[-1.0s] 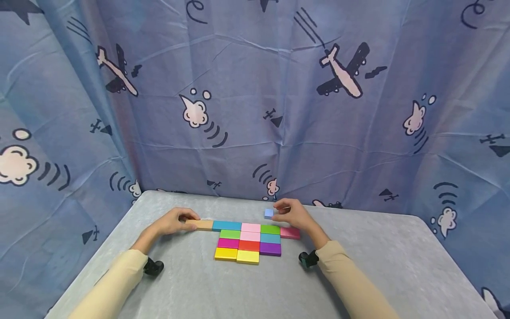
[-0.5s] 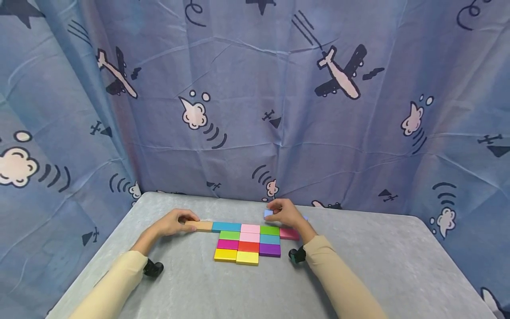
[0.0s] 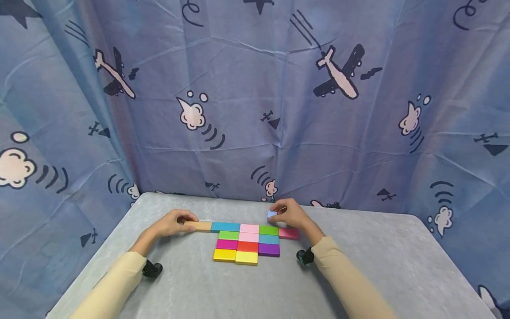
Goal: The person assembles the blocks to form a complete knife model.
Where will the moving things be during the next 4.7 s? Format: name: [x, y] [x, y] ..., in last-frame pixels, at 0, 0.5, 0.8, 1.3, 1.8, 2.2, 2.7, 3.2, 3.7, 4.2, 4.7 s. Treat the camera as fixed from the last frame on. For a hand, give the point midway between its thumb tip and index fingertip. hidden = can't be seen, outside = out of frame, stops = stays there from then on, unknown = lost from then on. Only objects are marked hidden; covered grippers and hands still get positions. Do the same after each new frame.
small light blue square block: [272, 215] [285, 230] [288, 236] [284, 240] [285, 242] [284, 241] [284, 241] [284, 241] [284, 241] hidden hidden
small light blue square block: hidden hidden hidden [300, 218] [300, 218] [300, 218] [300, 218] [299, 218] [292, 228] [271, 251] [263, 260]
right hand: [278, 216] [291, 230] [294, 237] [291, 241] [295, 243] [294, 243] [304, 224] [308, 219] [301, 230] [280, 252] [272, 259]

